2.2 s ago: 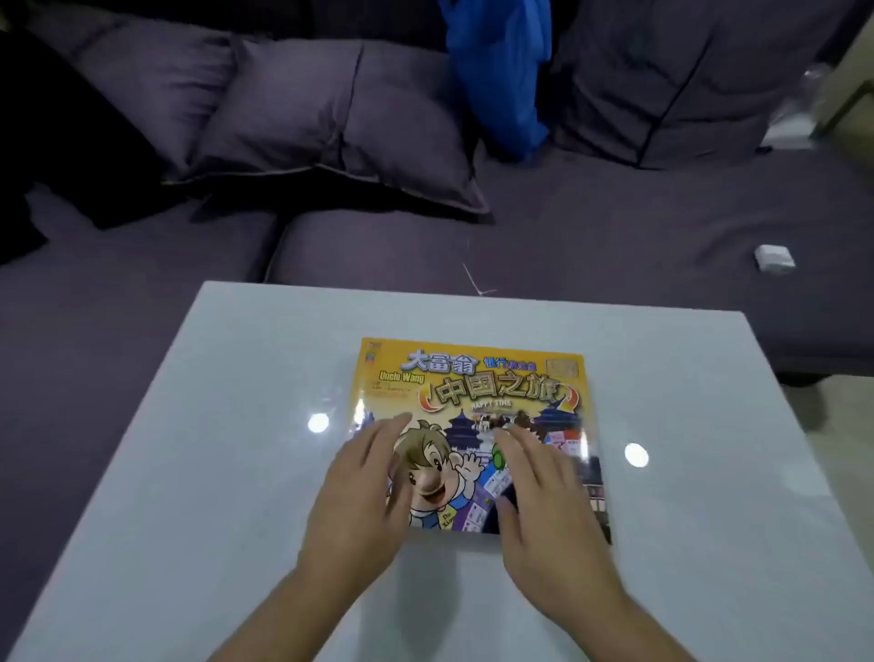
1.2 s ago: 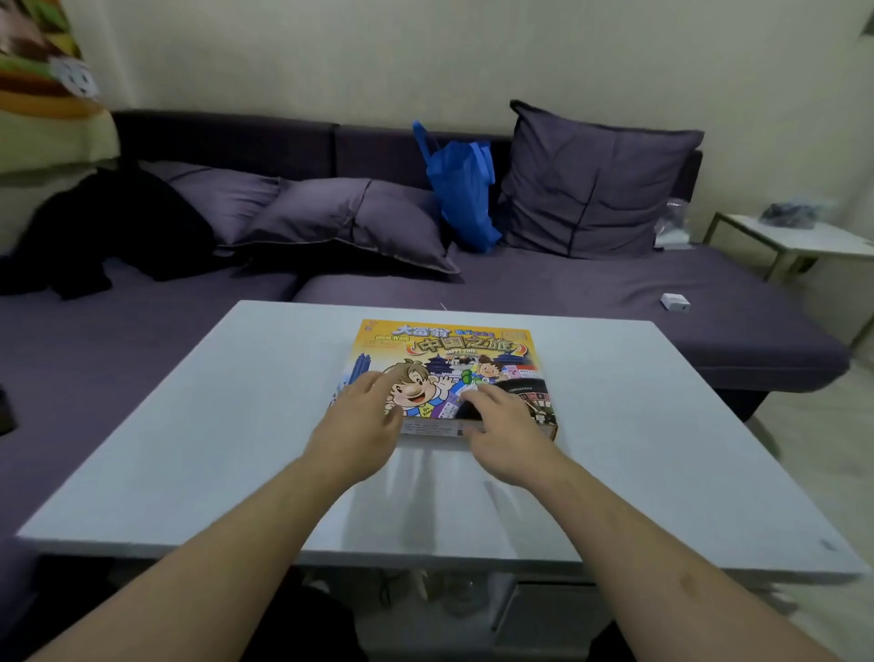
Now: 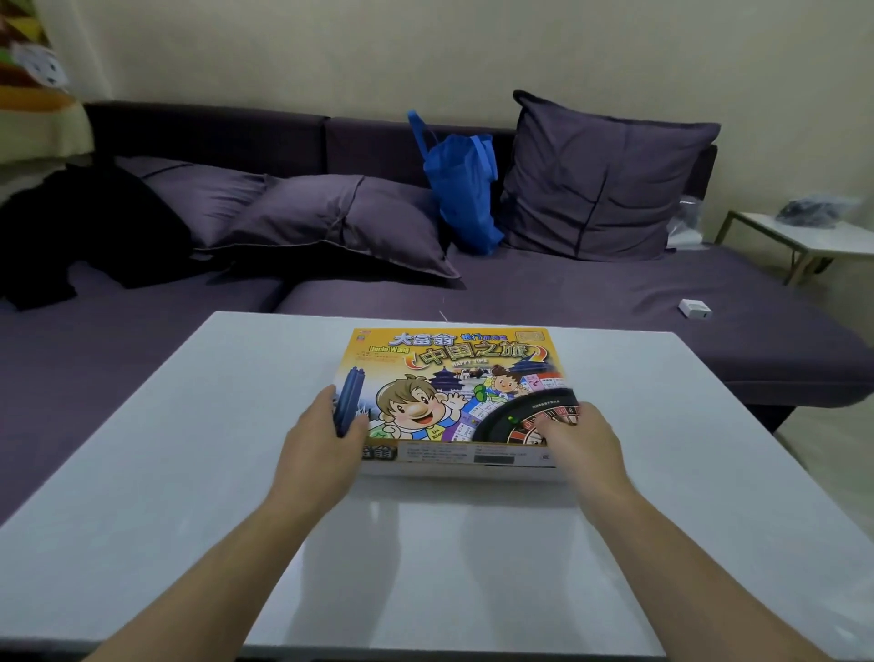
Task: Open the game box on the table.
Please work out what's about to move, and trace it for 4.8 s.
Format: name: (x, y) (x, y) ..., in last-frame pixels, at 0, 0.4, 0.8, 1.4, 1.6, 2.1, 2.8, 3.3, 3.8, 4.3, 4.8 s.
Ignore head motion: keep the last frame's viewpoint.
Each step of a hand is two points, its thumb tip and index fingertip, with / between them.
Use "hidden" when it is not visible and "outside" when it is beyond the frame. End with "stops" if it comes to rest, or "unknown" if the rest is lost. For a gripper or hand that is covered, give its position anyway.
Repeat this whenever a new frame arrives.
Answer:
yellow printed game box lid: (455, 390) (442, 341) (257, 285) (197, 368) (178, 356) (172, 348) (243, 314) stops
white game box base: (457, 472) (457, 472) (457, 472) (457, 472) (457, 472) (457, 472) (457, 472) (519, 402) (630, 388) (663, 380) (674, 387)
left hand: (360, 412)/(352, 408) (324, 372)/(306, 339) (145, 334)/(165, 324) (67, 435)/(85, 402) (127, 441)/(136, 395) (132, 439)/(135, 381) (316, 433)/(326, 414) (412, 421)/(423, 444) (515, 411)/(530, 424) (532, 391)/(540, 376) (656, 441)/(645, 427)
right hand: (540, 414)/(557, 407) (569, 368)/(561, 366) (303, 395)/(306, 359) (220, 456)/(201, 452) (206, 424)/(188, 420) (203, 420)/(186, 398) (343, 512)/(329, 476) (597, 488)/(575, 449) (694, 475)/(685, 418) (703, 458)/(698, 416) (709, 472)/(702, 438)

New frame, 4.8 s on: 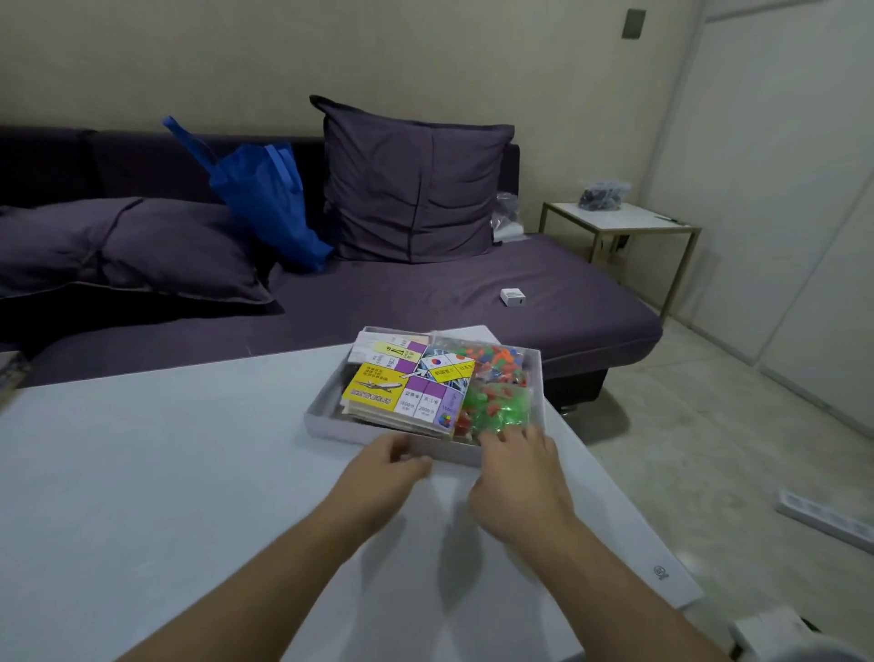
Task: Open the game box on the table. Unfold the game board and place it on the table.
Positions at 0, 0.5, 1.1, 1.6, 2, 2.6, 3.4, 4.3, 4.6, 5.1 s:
white game box base: (430, 396) (474, 413) (478, 372) (473, 365) (457, 375) stops
colorful folding paper game board: (407, 385) (407, 385) (407, 385) (407, 385) (442, 329) (415, 267) (77, 579) (146, 595) (151, 579) (151, 531)
left hand: (425, 458)/(420, 442) (468, 468)/(431, 421) (435, 403)/(434, 387) (435, 391)/(434, 370) (416, 364)/(416, 338) (381, 344)/(382, 312) outside (2, 569)/(23, 529) outside outside
right hand: (481, 476)/(478, 439) (553, 457)/(544, 428) (519, 449)/(516, 402) (517, 431)/(512, 396) (463, 338)/(486, 323) (461, 294)/(481, 240) (213, 569)/(132, 582) (36, 642)/(27, 598) outside/(22, 646) outside/(161, 568)

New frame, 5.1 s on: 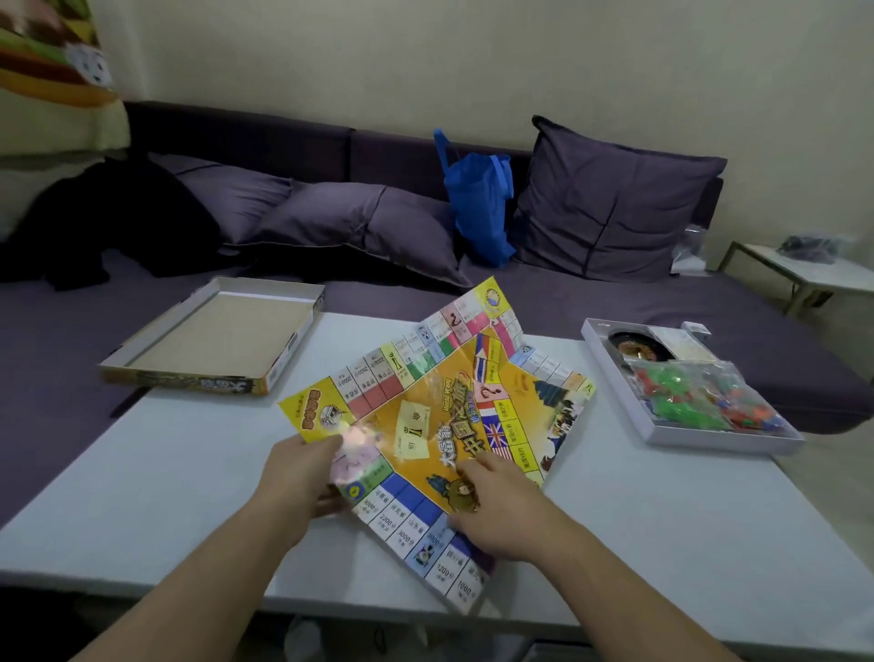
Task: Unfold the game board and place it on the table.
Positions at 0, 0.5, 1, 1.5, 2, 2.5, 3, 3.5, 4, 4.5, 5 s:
colorful folding paper game board: (444, 430) (442, 402) (422, 373) (412, 348) (415, 386) (414, 396) (402, 402) (416, 418) (452, 425) (456, 422) (460, 422)
left hand: (344, 446)/(348, 448) (342, 442)/(352, 432) (326, 419)/(338, 410) (309, 395)/(318, 387) (331, 438)/(340, 405) (282, 370)/(289, 344) (279, 380)/(261, 338) (372, 410)/(369, 366) (435, 478)/(428, 428) (438, 416)/(425, 388) (446, 398)/(433, 361)
right hand: (443, 513)/(456, 456) (421, 520)/(432, 430) (513, 435)/(528, 399) (487, 467)/(516, 414) (423, 491)/(441, 439) (407, 474)/(412, 416) (432, 506)/(436, 429) (415, 533)/(433, 471) (501, 471)/(509, 422) (508, 417)/(524, 387) (487, 399)/(502, 368)

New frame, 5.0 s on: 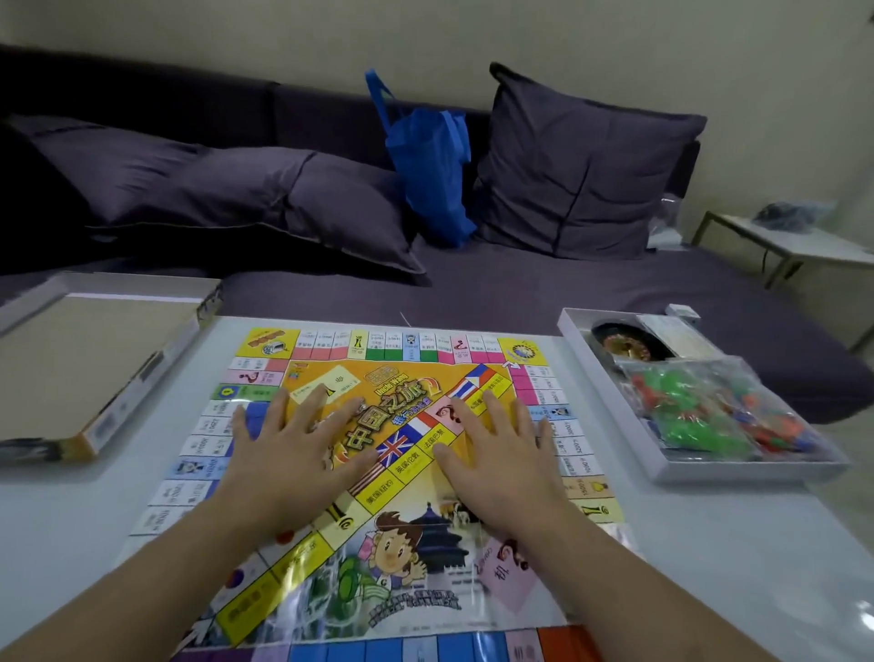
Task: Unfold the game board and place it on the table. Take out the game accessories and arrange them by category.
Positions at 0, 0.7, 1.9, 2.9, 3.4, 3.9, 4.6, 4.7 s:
clear bag of green and red houses: (683, 411) (684, 384) (24, 604) outside hidden hidden hidden hidden
clear bag of multicolored pieces: (765, 415) (765, 415) (765, 415) (765, 415) (765, 415) (761, 386) (547, 441) (520, 470)
left hand: (374, 445)/(359, 386) (614, 428)/(616, 385) (21, 560)/(45, 569) (76, 538)/(114, 476) (656, 461)/(660, 422) (710, 466)/(706, 427) (560, 457)/(576, 447) (526, 476)/(538, 466)
right hand: (437, 439)/(458, 388) (655, 394)/(684, 376) (60, 592)/(110, 552) (81, 592)/(97, 516) (716, 431)/(718, 412) (784, 405)/(780, 402) (610, 482)/(632, 433) (556, 497)/(575, 456)

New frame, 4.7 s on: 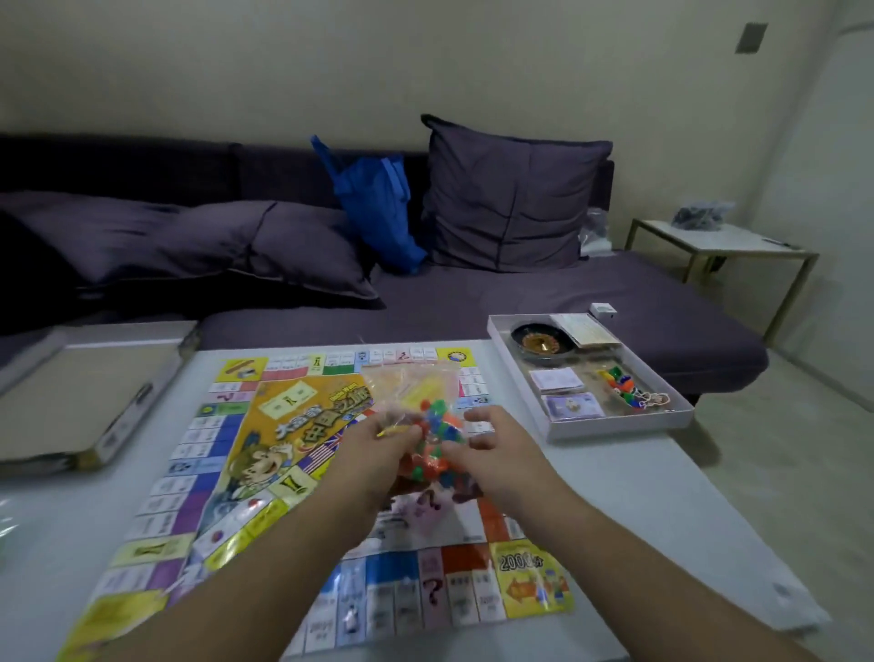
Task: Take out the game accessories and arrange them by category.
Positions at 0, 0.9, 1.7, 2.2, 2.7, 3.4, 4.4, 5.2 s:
clear bag of multicolored pieces: (423, 434) (380, 442) stops
stack of play money: (572, 405) (572, 405) (568, 402) (525, 396) (521, 413) (520, 416) (260, 478) (280, 467)
left hand: (419, 433)/(427, 426) (532, 408)/(542, 398) (558, 417)/(562, 407) (526, 381)/(533, 384) (518, 392)/(524, 397) (517, 397)/(523, 400) (260, 468)/(277, 469) (277, 459)/(286, 451)
right hand: (437, 444)/(457, 418) (567, 404)/(559, 383) (566, 403)/(575, 400) (552, 370)/(535, 370) (582, 390)/(575, 404) (578, 394)/(578, 405) (278, 450)/(279, 439) (313, 442)/(303, 445)

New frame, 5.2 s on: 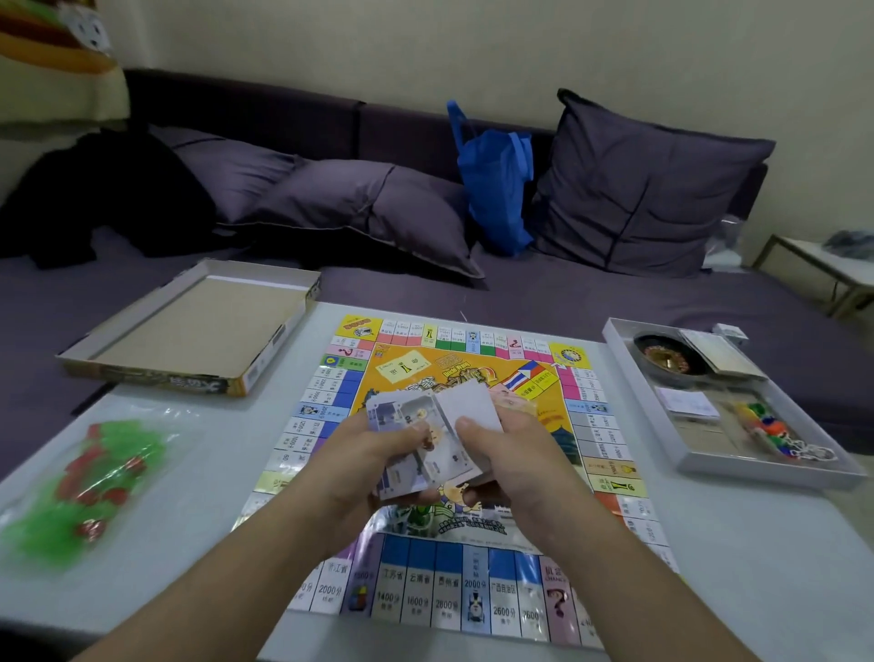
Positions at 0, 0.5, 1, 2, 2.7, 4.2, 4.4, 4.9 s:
stack of play money: (430, 440) (428, 454) (419, 431) (409, 477) (391, 484) hidden hidden hidden
left hand: (430, 431)/(432, 423) (433, 431)/(447, 433) (442, 443)/(453, 452) (435, 470)/(439, 470) (423, 474)/(432, 480) (665, 411)/(674, 398) (699, 409)/(685, 383) (691, 412)/(673, 382)
right hand: (460, 421)/(449, 421) (448, 433)/(432, 428) (415, 465)/(434, 425) (383, 545)/(408, 392) (373, 541)/(394, 405) (683, 391)/(674, 368) (688, 382)/(685, 375) (687, 373)/(680, 376)

